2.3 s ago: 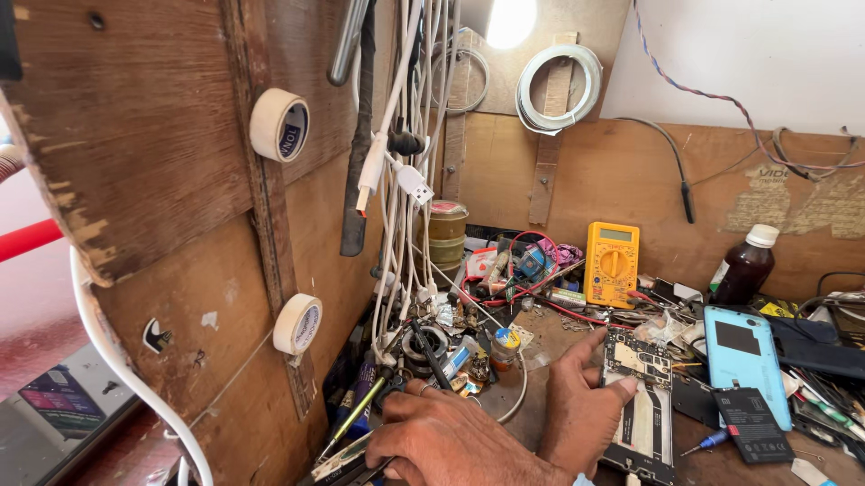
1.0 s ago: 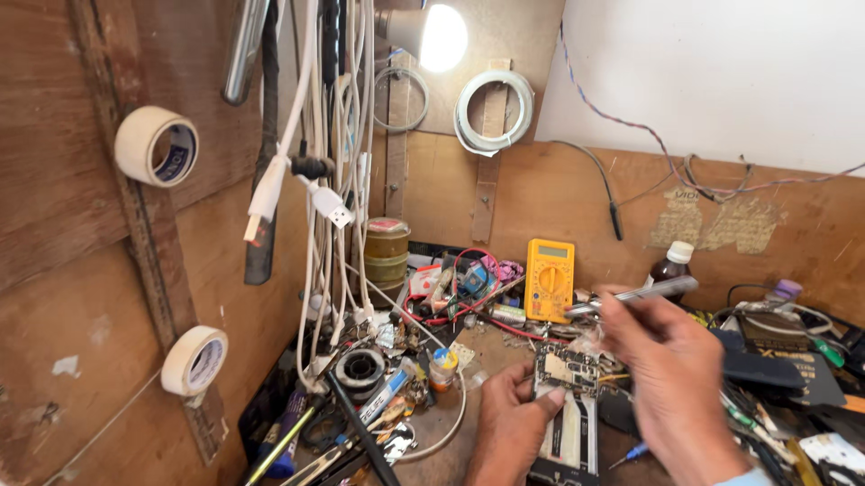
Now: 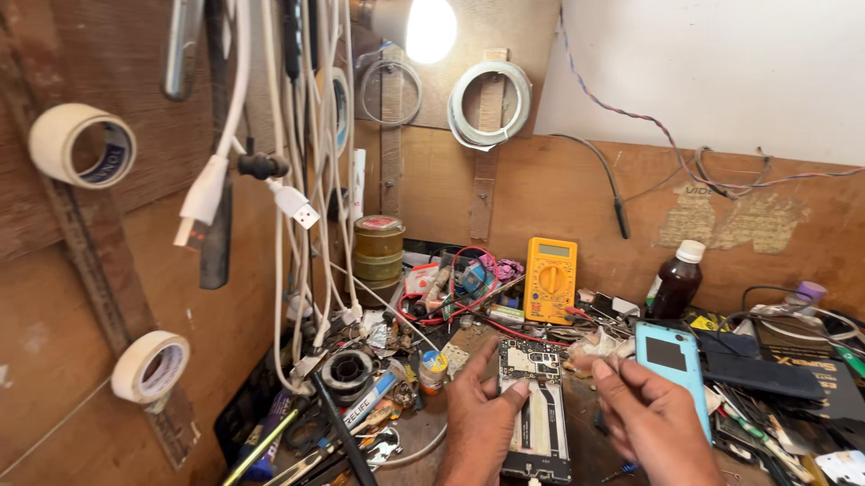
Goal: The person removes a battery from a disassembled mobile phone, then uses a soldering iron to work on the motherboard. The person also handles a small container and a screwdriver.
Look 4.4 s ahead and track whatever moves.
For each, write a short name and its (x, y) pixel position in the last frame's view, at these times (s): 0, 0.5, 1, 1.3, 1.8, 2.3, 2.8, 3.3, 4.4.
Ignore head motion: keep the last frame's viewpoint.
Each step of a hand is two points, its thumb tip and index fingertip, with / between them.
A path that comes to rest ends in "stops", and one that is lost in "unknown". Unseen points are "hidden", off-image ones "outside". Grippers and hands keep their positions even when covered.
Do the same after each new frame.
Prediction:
metal tweezers: (604, 364) (585, 379) (585, 375) (586, 377) (566, 386) (566, 387) (564, 390) (563, 385) (568, 378)
right hand: (599, 370)/(581, 361) (574, 388)/(573, 372) (585, 384)/(586, 374) (585, 378)/(588, 383) (569, 392)/(579, 389) (567, 394)/(580, 393) (567, 398)/(579, 392) (562, 393)/(575, 382) (574, 391)/(575, 379)

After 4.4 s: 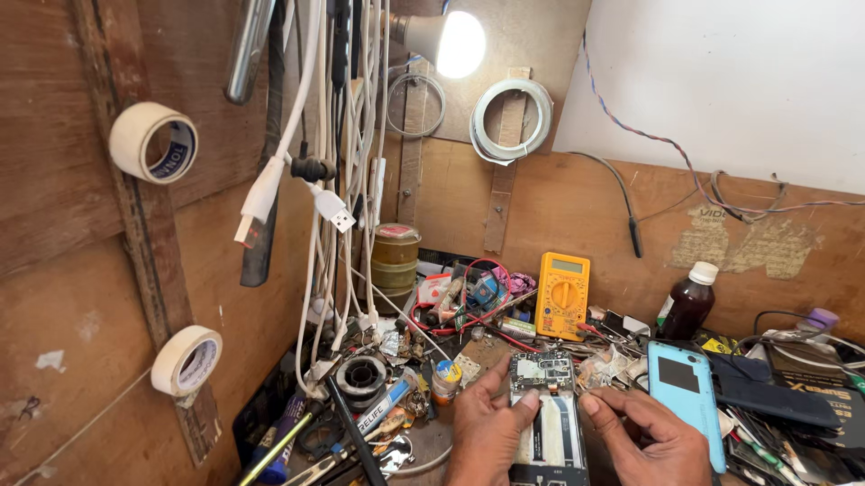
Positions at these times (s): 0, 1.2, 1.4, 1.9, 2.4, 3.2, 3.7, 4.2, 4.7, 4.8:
metal tweezers: (584, 392) (610, 414) (613, 417) (607, 416) (616, 414) (624, 409) (659, 402) (689, 402) (708, 410) (712, 411)
disassembled phone frame: (547, 423) (557, 440) (556, 441) (554, 437) (557, 435) (559, 437) (561, 438) (559, 437) stops
phone motherboard: (543, 370) (553, 381) (553, 382) (554, 381) (556, 380) (563, 371) (599, 365) (625, 376) (640, 382) (642, 383)
left hand: (536, 397)/(517, 354) (546, 408)/(539, 368) (546, 408)/(539, 367) (544, 412)/(532, 367) (547, 413)/(535, 365) (552, 417)/(539, 367) (552, 419)/(544, 373) (547, 392)/(541, 376) (534, 407)/(529, 386) (535, 404)/(531, 385)
right hand: (591, 405)/(592, 393) (572, 401)/(581, 374) (576, 403)/(582, 375) (572, 410)/(588, 371) (577, 405)/(589, 373) (591, 391)/(593, 374) (625, 371)/(630, 364) (652, 373)/(651, 385) (670, 381)/(662, 394) (675, 378)/(665, 393)

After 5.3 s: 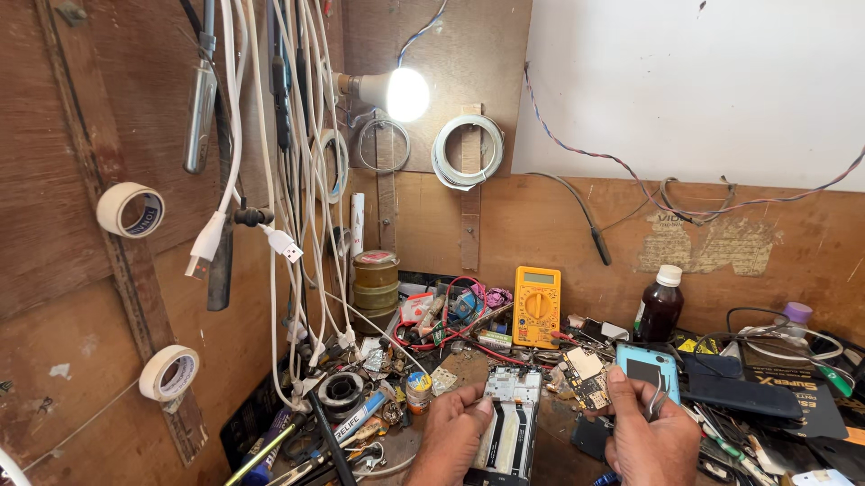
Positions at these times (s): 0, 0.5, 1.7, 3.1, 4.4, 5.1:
metal tweezers: (657, 400) (651, 393) (608, 397) (603, 404) (552, 426) (534, 434)
disassembled phone frame: (508, 427) (489, 392) (457, 389) stops
phone motherboard: (588, 378) (584, 376) (543, 398) (528, 397) (509, 406) (511, 412)
left hand: (490, 402)/(500, 390) (470, 362)/(472, 358) (526, 384)/(539, 382) (514, 407)/(514, 369) (498, 394)/(514, 386) (506, 406)/(519, 398)
right hand: (613, 371)/(604, 394) (609, 365)/(604, 390) (569, 379)/(564, 393) (551, 390)/(552, 402) (527, 421)/(534, 406) (518, 435)/(529, 416)

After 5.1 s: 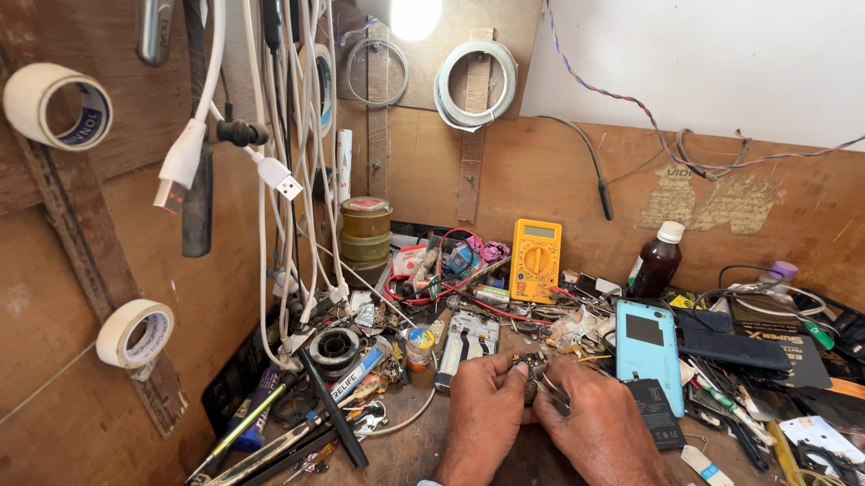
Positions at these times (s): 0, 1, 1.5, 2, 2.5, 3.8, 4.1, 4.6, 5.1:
metal tweezers: (554, 393) (624, 398) (580, 389) (574, 395) (557, 395) (617, 381) (612, 380) (608, 379) (599, 382)
phone motherboard: (530, 371) (550, 356) (534, 360) (529, 361) (533, 367) (526, 371) (525, 371) (522, 367) (523, 363)
small metal shield with blue pad: hidden hidden hidden hidden hidden (583, 380) (581, 387) (570, 394) (570, 394)
left hand: (525, 366)/(536, 357) (544, 352)/(537, 330) (532, 351)/(517, 332) (536, 359)/(528, 337) (540, 364)/(534, 344) (513, 368)/(516, 338) (514, 369)/(516, 338) (509, 366)/(505, 338) (507, 361)/(504, 338)
right hand: (538, 394)/(549, 375) (579, 364)/(574, 361) (552, 375)/(552, 365) (549, 386)/(547, 370) (542, 395)/(548, 379) (599, 371)/(609, 371) (595, 379)/(605, 378) (564, 366)/(575, 362) (545, 381)/(560, 355)

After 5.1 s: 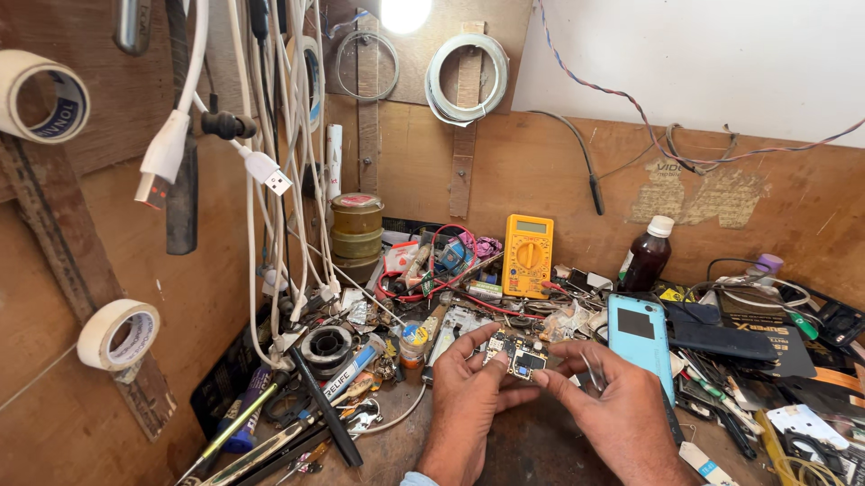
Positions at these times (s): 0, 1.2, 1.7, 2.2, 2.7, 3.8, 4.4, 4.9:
metal tweezers: (592, 374) (612, 373) (610, 370) (618, 371) hidden (651, 470) (651, 470) hidden
phone motherboard: (518, 356) (545, 376) (536, 366) (543, 366) (534, 377) stops
green and white toothbrush: (718, 396) (718, 396) (718, 396) (718, 396) (718, 396) (718, 396) (745, 373) (723, 387)
left hand: (502, 355)/(499, 332) (531, 366)/(528, 346) (518, 358)/(517, 342) (518, 357)/(521, 344) (514, 364)/(517, 347) stops
right hand: (539, 373)/(554, 348) (563, 351)/(562, 373) (564, 352)/(563, 371) (570, 357)/(570, 365) (636, 340)/(625, 339) (749, 435)/(741, 394) (774, 391)/(775, 366) (750, 404)/(752, 385)

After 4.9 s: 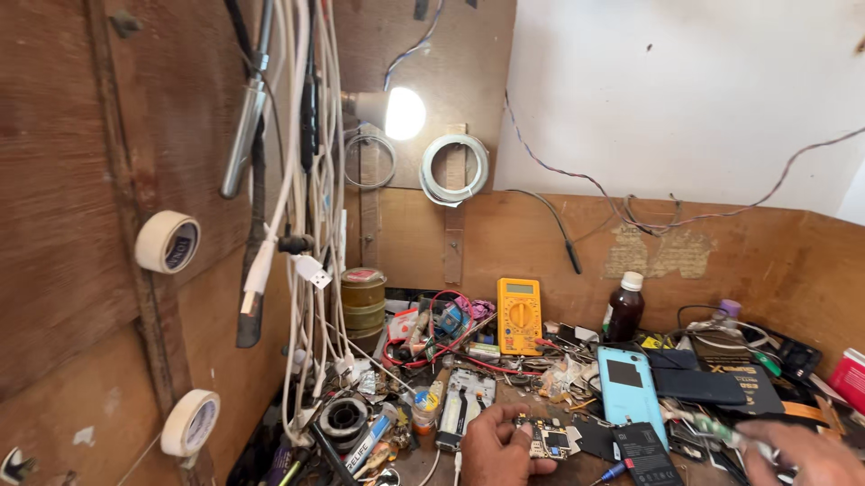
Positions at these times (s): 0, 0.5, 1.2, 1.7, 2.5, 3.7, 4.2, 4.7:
phone motherboard: (545, 437) (539, 424) (527, 407) (537, 414) (555, 414) (564, 429) (565, 414) (568, 402)
green and white toothbrush: (714, 429) (716, 442) (720, 460) stops
slim brass-coloured hand tool: hidden hidden hidden hidden hidden hidden (466, 385) (529, 407)
left hand: (526, 428)/(524, 413) (532, 432)/(516, 399) (523, 415)/(507, 384) (521, 403)/(517, 382) (438, 418)/(433, 399) outside/(335, 449) (475, 395)/(486, 424) (525, 389)/(539, 402)
right hand: (740, 444)/(739, 425) (600, 458)/(599, 415) (552, 436)/(550, 391) (557, 440)/(558, 393) (572, 431)/(576, 390) (573, 442)/(580, 401) (585, 432)/(591, 394) (581, 417)/(587, 382)

